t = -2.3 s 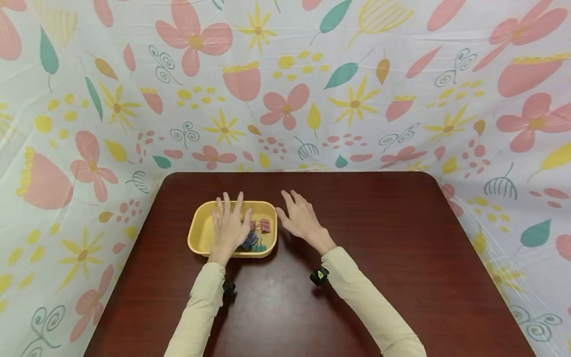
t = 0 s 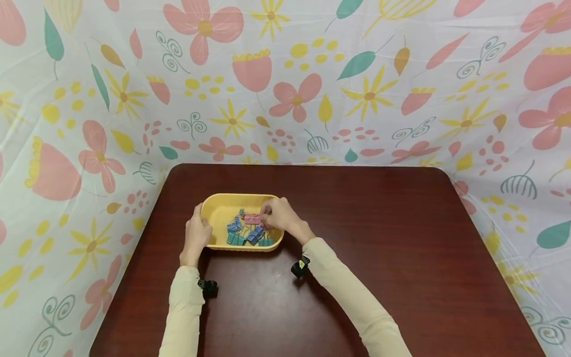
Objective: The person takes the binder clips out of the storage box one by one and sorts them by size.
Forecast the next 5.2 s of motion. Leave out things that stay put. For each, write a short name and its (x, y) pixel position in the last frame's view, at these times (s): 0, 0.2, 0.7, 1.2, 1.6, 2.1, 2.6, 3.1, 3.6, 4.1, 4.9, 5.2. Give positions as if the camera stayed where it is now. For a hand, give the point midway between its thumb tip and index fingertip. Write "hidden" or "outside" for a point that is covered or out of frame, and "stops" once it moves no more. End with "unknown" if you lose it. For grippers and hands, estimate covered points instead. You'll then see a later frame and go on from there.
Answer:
medium pink binder clip: (254, 219) (255, 217) (265, 218) (284, 213) (301, 216) (307, 228) (309, 232) stops
right hand: (271, 217) (271, 216) (272, 208) (287, 200) (304, 202) (312, 215) (316, 221) (316, 223) (312, 213) (296, 201) (261, 207) (256, 214)

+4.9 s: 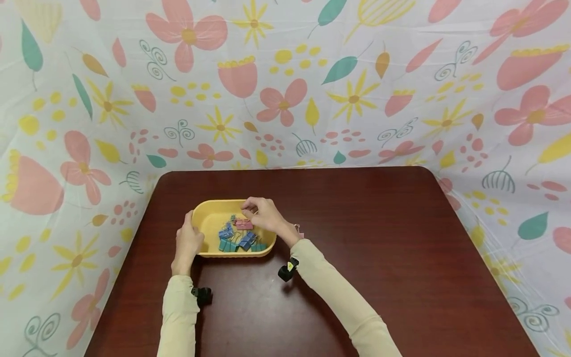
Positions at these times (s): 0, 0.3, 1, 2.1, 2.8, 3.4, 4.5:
large blue binder clip: (248, 241) (248, 241) (248, 241) (239, 235) (241, 236) (236, 219) (234, 220)
right hand: (251, 211) (247, 218) (247, 228) (250, 222) (251, 230) (246, 224) (250, 217)

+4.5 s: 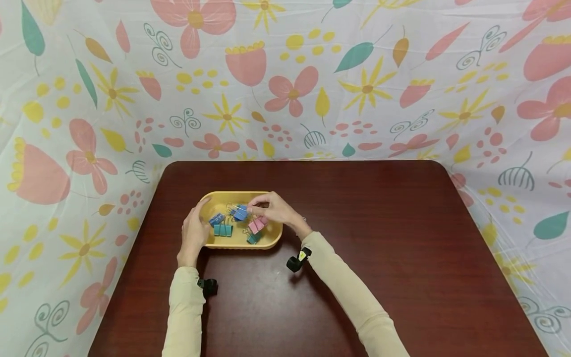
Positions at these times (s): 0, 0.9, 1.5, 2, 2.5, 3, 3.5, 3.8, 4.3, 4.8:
large pink binder clip: (257, 225) (258, 222) (267, 213) (280, 207) (296, 199) (304, 200) (305, 205) stops
large blue binder clip: (240, 213) (246, 211) (263, 227) stops
right hand: (257, 211) (260, 207) (271, 197) (284, 190) (301, 182) (310, 184) (312, 191) (313, 192) (311, 191) (308, 178)

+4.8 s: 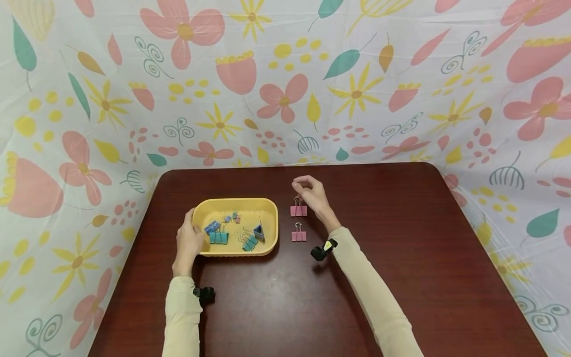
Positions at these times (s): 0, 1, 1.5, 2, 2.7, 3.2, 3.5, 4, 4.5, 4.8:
large blue binder clip: (259, 232) (259, 232) (259, 232) (258, 235) (254, 236) (253, 214) (261, 205) (280, 201) (300, 200) (309, 200)
right hand: (302, 183) (260, 202) (263, 214) (267, 223) (260, 221) (261, 199) (269, 189) (286, 184) (306, 182) (316, 183)

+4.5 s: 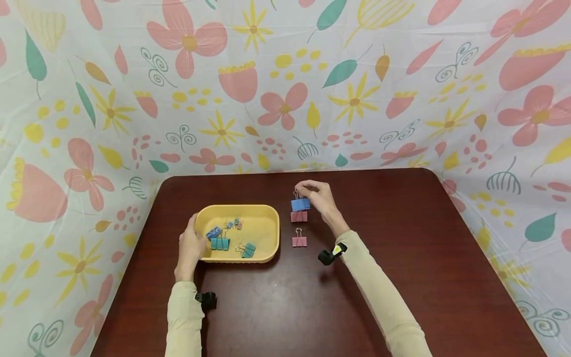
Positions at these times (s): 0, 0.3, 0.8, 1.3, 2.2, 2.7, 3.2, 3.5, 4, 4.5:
large blue binder clip: (300, 204) (309, 205) (321, 214) (329, 217) stops
right hand: (305, 187) (316, 188) (328, 197) (337, 201) (337, 188) (306, 187) (277, 189) (260, 195) (237, 206) (227, 233)

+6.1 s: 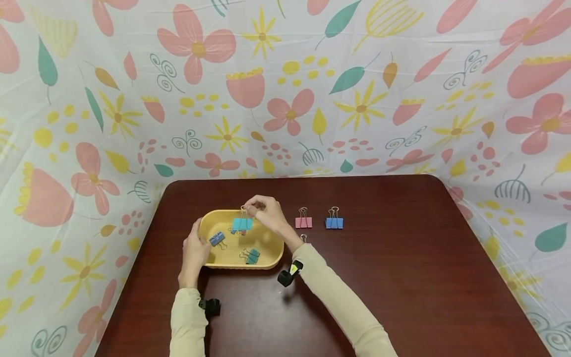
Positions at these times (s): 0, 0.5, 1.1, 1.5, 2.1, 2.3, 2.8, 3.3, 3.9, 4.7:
large teal binder clip: (242, 224) (261, 218) (293, 211) (307, 211) (327, 213) (334, 213) (352, 219) (363, 222) stops
right hand: (254, 208) (272, 200) (305, 193) (319, 194) (339, 196) (346, 196) (364, 201) (374, 205) (376, 207) (368, 194)

